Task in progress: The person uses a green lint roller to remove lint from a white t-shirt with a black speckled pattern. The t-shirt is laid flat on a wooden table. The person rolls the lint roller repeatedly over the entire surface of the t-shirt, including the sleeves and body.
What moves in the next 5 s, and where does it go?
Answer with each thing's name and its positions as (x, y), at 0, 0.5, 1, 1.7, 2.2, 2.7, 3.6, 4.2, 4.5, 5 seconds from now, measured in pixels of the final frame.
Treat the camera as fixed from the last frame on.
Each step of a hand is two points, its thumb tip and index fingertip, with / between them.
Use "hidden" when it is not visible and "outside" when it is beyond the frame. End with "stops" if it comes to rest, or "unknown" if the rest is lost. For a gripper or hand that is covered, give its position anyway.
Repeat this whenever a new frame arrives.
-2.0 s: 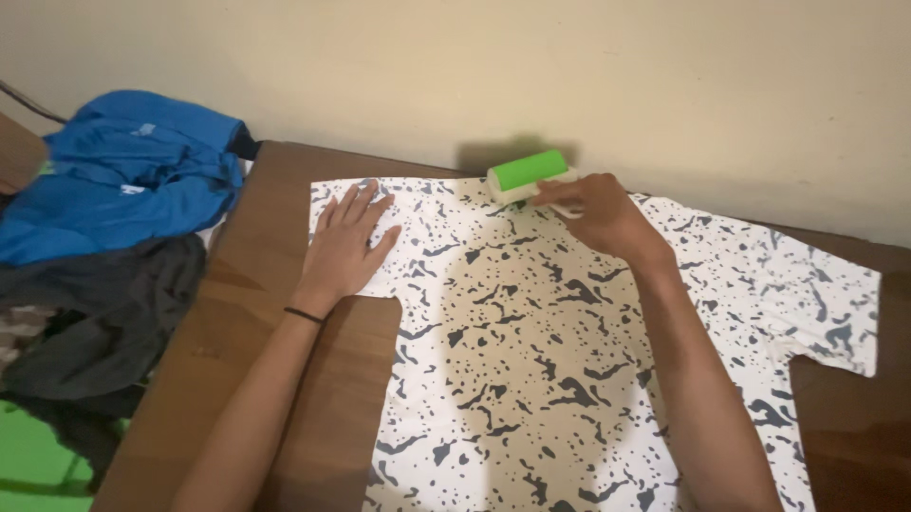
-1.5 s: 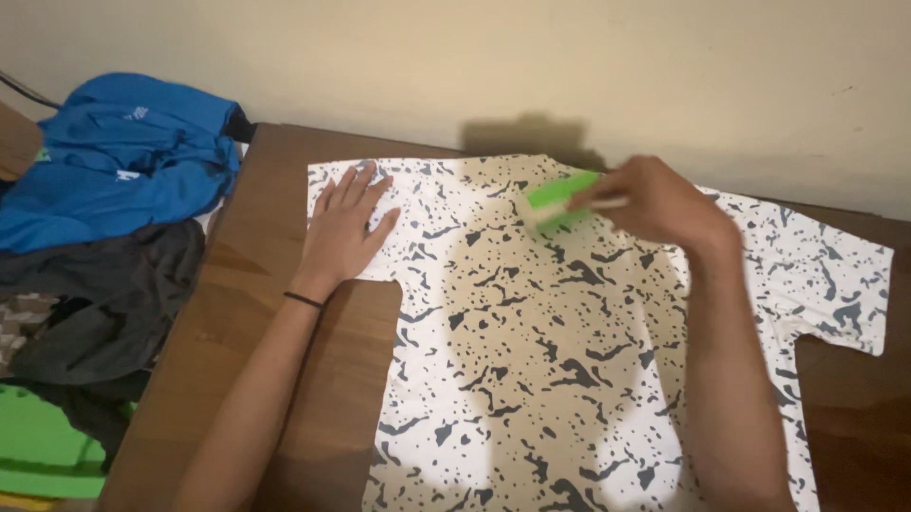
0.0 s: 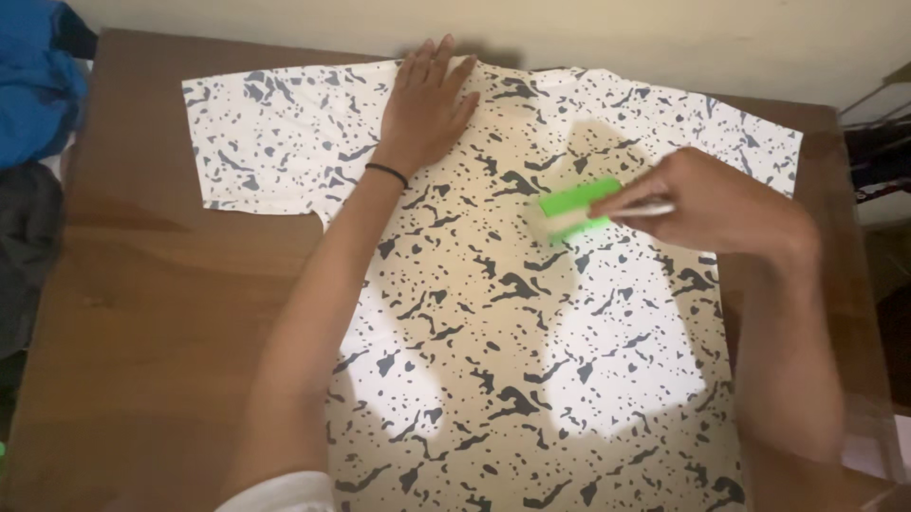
green lint roller with white handle: (581, 209) (537, 85) (626, 204) (645, 233) (637, 82) (674, 255) (695, 252) (691, 153) (685, 340) (714, 237)
left hand: (475, 94)/(471, 56) (473, 95)/(469, 54) (476, 97)/(469, 57) (492, 89)/(488, 65) (569, 110)/(579, 61) (582, 124)/(584, 84) (582, 127)/(586, 85) (583, 124)/(585, 80) (644, 146)/(658, 106) (639, 171)/(647, 131)
right hand: (622, 224)/(591, 210) (566, 120)/(552, 100) (661, 201)/(645, 191) (685, 226)/(660, 214) (666, 95)/(650, 77) (703, 222)/(682, 217) (738, 258)/(713, 240) (715, 168)/(707, 142) (740, 366)/(704, 346) (736, 267)/(715, 247)

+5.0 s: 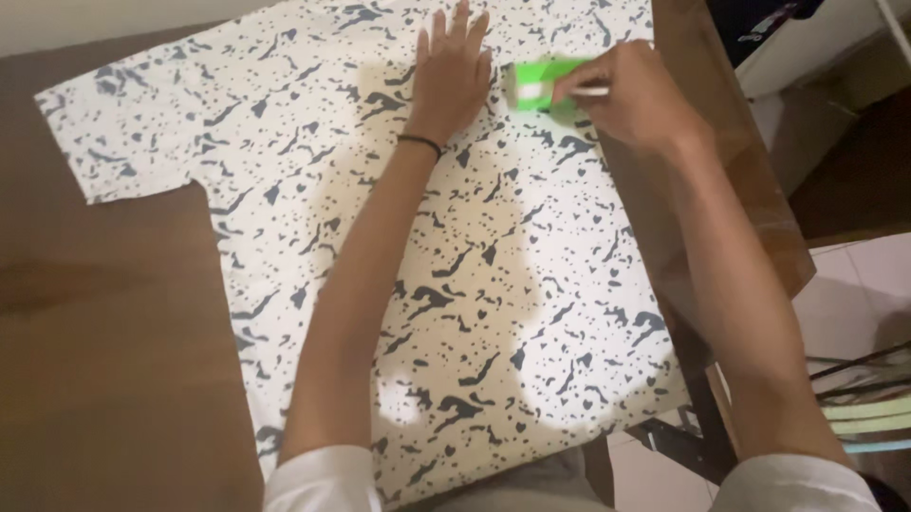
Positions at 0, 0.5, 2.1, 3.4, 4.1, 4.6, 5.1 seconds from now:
green lint roller with white handle: (548, 85) (614, 287) hidden (611, 291) (536, 236) (566, 361) (527, 276)
left hand: (489, 56)/(485, 15) (498, 93)/(488, 53) (505, 186)/(485, 147) (489, 186)/(481, 166) (462, 346)/(447, 240) (427, 408)/(438, 279) (423, 429)/(446, 322)
right hand: (578, 108)/(551, 95) (666, 303)/(627, 298) unknown

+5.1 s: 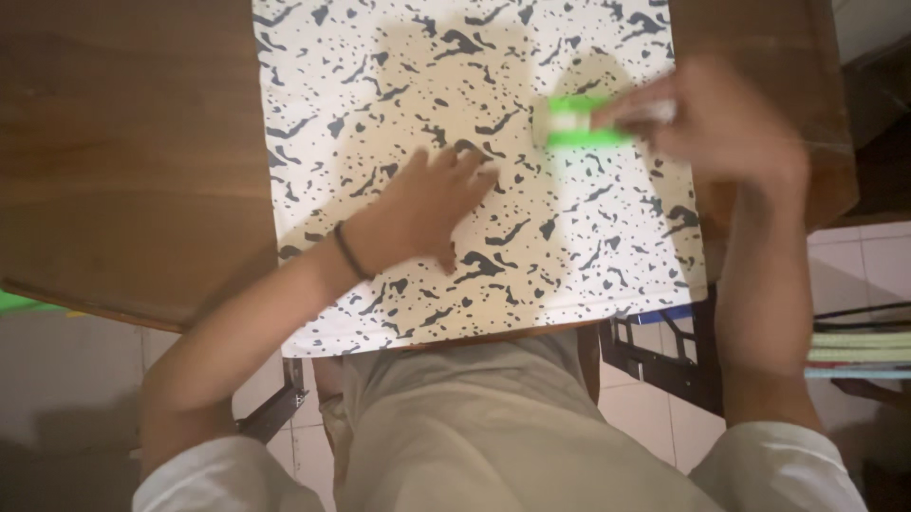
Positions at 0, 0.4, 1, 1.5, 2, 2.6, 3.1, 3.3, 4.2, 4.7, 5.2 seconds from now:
green lint roller with white handle: (585, 121) (566, 109) (553, 156) (536, 78) (527, 249) (504, 98) (495, 227) (488, 54) (448, 219) (421, 68) (405, 282)
left hand: (446, 274)/(488, 171) (432, 307)/(461, 231) (432, 271)/(452, 226) (428, 303)/(451, 244) (436, 305)/(420, 292) (414, 312)/(424, 255) (382, 314)/(382, 215) (382, 312)/(377, 208) (312, 320)/(299, 197) (313, 318)/(296, 195) (302, 343)/(269, 219)
right hand: (639, 126)/(595, 123) (615, 122)/(576, 112) (605, 169)/(568, 166) (572, 118)/(535, 108) (571, 299)/(522, 275) (540, 136)/(519, 137) (539, 271)/(495, 254) (522, 108)/(484, 97) (487, 280)/(449, 258) (431, 145)/(412, 133) (424, 365)/(398, 333)

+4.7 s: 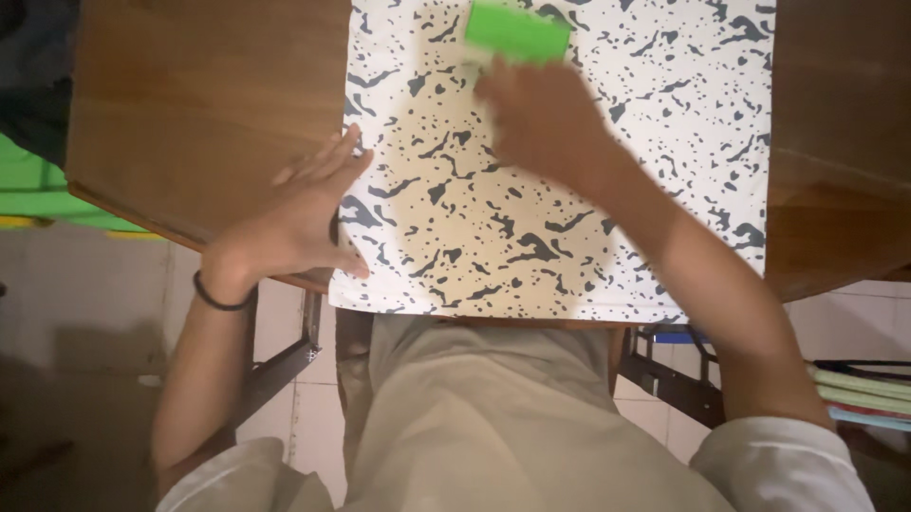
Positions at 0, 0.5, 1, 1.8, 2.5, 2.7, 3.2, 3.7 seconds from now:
green lint roller with white handle: (515, 38) (463, 253) (495, 20) (414, 72) (386, 276) (390, 152) (372, 264) (339, 223)
left hand: (362, 275)/(365, 149) (351, 297)/(338, 168) (350, 290)/(336, 169) (332, 293)/(317, 154) (289, 244)/(272, 137) (287, 243)/(276, 148) (282, 241)/(277, 172) (294, 231)/(291, 172)
right hand: (509, 119)/(491, 105) (471, 338)/(449, 302) (485, 99)/(466, 79) (441, 149)/(410, 138) (387, 369)/(371, 322) (397, 226)/(379, 201) (384, 340)/(359, 304) (371, 227)/(356, 236)

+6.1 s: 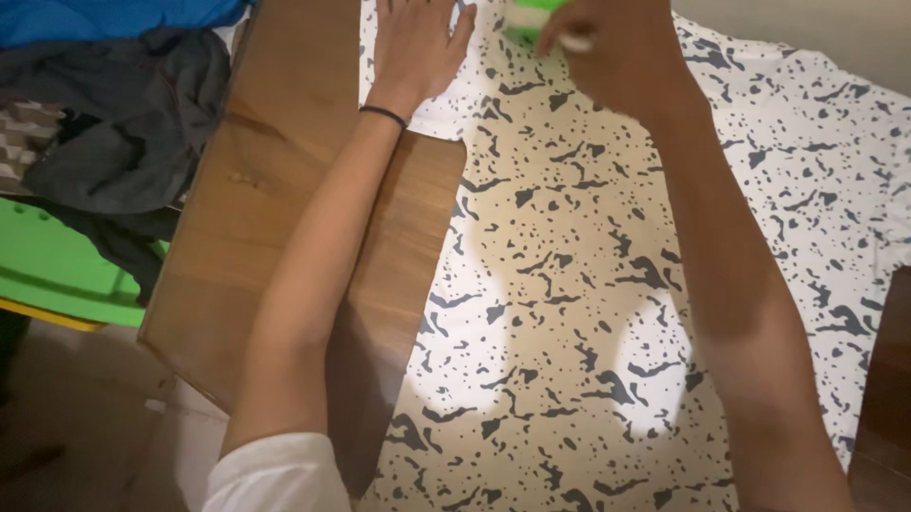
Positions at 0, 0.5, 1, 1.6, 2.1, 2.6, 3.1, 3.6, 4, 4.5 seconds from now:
green lint roller with white handle: (534, 17) (537, 128) (571, 93) (520, 414) (585, 23) (610, 215) (596, 145) (625, 86) (653, 311) outside
right hand: (579, 53)/(541, 42) (590, 149)/(544, 152) (595, 145)/(563, 135) (581, 462)/(545, 456) (614, 59)/(590, 60) (638, 247)/(612, 259) (640, 153)/(614, 157) (647, 144)/(611, 128) (705, 340)/(650, 321) (676, 57)/(647, 18)

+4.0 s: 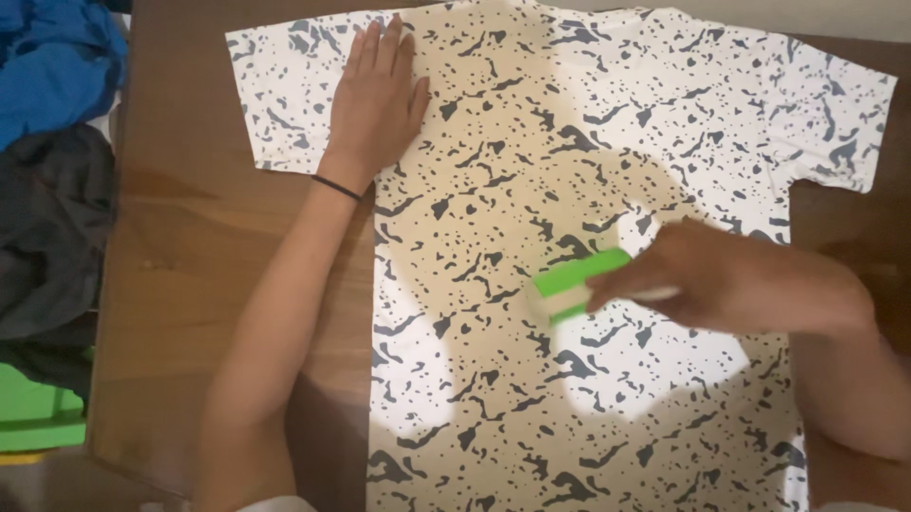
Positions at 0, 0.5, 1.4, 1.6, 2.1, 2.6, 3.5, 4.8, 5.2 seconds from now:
green lint roller with white handle: (579, 284) (480, 2) (624, 246) (566, 106) (587, 107) (681, 260) (677, 198) (724, 229) (730, 133)
left hand: (425, 80)/(404, 35) (424, 76)/(405, 33) (483, 21)/outside (463, 21)/outside (484, 44)/(488, 16) (551, 38)/(556, 0) (574, 76)/(587, 29) (632, 79)/(632, 49) (632, 79)/(635, 48)
right hand: (630, 299)/(579, 295) (536, 44)/(496, 16) (666, 273)/(627, 267) (600, 131)/(575, 124) (635, 149)/(608, 143) (761, 297)/(722, 291) (728, 247)/(698, 234) (763, 270)/(728, 257) (773, 158)/(744, 143)

